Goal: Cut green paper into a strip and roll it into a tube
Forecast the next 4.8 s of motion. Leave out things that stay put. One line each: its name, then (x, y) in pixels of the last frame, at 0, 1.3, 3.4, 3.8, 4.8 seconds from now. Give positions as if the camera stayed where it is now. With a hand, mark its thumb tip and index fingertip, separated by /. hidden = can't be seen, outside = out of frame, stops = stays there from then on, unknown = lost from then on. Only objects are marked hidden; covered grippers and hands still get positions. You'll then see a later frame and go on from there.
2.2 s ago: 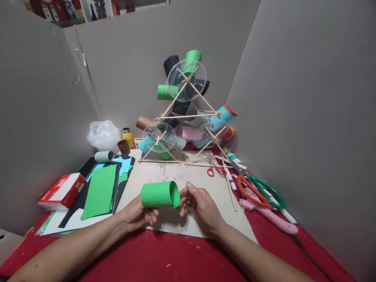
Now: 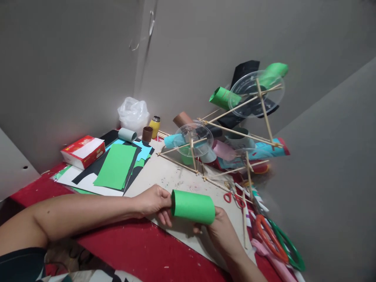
green paper tube: (193, 207) (188, 211) (202, 188) (218, 195) (188, 204)
left hand: (183, 205)/(174, 212) (183, 216)/(177, 219) unknown
right hand: (193, 214)/(190, 219) (199, 208)/(192, 221) (211, 196)/(205, 201) (216, 201)/(208, 203) (198, 210)/(199, 227)

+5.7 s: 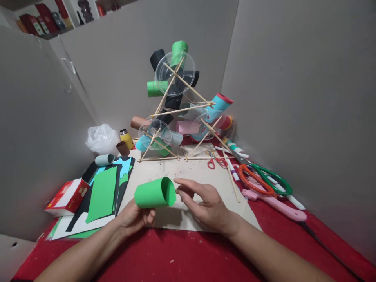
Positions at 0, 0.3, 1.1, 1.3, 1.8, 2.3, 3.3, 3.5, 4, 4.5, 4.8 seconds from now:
green paper tube: (155, 193) (159, 199) (163, 190) (162, 192) (159, 193) (160, 193) (161, 194) (161, 194) (160, 192) (167, 198) (175, 204)
left hand: (155, 202)/(152, 213) (156, 208)/(156, 213) (157, 204)/(161, 195) (156, 201)/(164, 205) (153, 193)/(161, 201) (153, 196)/(160, 204) (153, 196)/(160, 206) (152, 196)/(160, 206) (152, 205)/(159, 218) (151, 225)/(155, 230) (154, 231)/(164, 228)
right hand: (181, 194)/(173, 183) (178, 207)/(169, 206) (168, 196)/(171, 206) (166, 199)/(170, 210) (170, 193)/(173, 202) (170, 194)/(174, 205) (171, 194)/(174, 201) (171, 194)/(174, 201) (169, 201)/(170, 200) (177, 211)/(179, 218) (182, 216)/(188, 223)

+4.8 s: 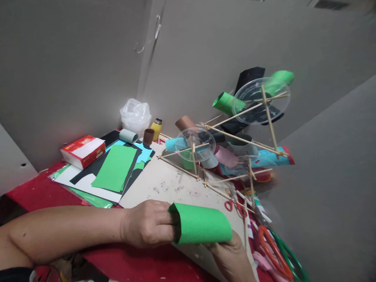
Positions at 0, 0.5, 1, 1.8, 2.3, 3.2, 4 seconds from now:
green paper tube: (201, 224) (196, 222) (192, 202) (182, 196) (201, 187) (187, 199) (189, 205)
left hand: (176, 241)/(182, 241) (176, 234)/(193, 229) (178, 217)/(187, 218) (177, 198)/(171, 202) (199, 188)/(186, 194) (186, 201)/(184, 208) (186, 204)/(186, 214)
right hand: (199, 239)/(199, 248) (198, 238)/(198, 233) (224, 204)/(216, 196) (218, 204)/(209, 195) (226, 204)/(215, 195) (203, 210)/(199, 199) (196, 215)/(190, 213)

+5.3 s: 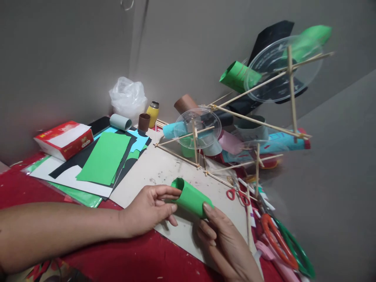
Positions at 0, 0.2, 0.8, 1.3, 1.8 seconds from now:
left hand: (182, 208)/(182, 196) (182, 209)/(182, 197) (182, 201)/(173, 213) (184, 203)/(181, 213) (185, 205)/(188, 214)
right hand: (202, 204)/(202, 212) (202, 205)/(199, 211) (197, 212)/(198, 223) (197, 214)/(200, 228) (195, 214)/(195, 228)

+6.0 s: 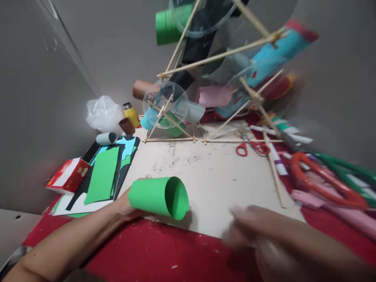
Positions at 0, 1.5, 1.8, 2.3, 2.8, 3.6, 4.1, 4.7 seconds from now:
green paper tube: (159, 197) hidden (215, 204) (191, 198) (187, 191) (193, 185) (181, 207) (180, 206)
left hand: (164, 196)/(164, 202) (163, 191)/(171, 192) (163, 192)/(170, 191) (161, 188)/(167, 183) (159, 187)/(166, 181) (141, 175)/(159, 180) (158, 191)/(162, 202) (160, 195)/(158, 208)

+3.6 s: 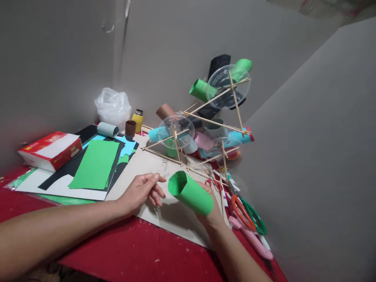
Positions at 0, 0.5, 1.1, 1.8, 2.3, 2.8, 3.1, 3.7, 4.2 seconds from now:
green paper tube: (191, 193) (181, 208) (180, 207) (176, 199) (165, 185) (168, 186) (169, 191) (170, 183) (168, 193)
left hand: (161, 174)/(166, 183) (169, 191)/(165, 201) (165, 195)/(160, 206) (169, 198)/(169, 205) (164, 190)/(164, 193) (166, 188)/(162, 194) (169, 193)/(169, 192) (164, 180)/(165, 179) (161, 186)/(166, 189)
right hand: (185, 189)/(181, 189) (177, 205)/(174, 199) (176, 209)/(174, 204) (176, 202)/(178, 212) (205, 187)/(191, 196) (196, 190)/(186, 208) (183, 193)/(184, 210) (193, 183)/(186, 195) (194, 181)/(188, 194)

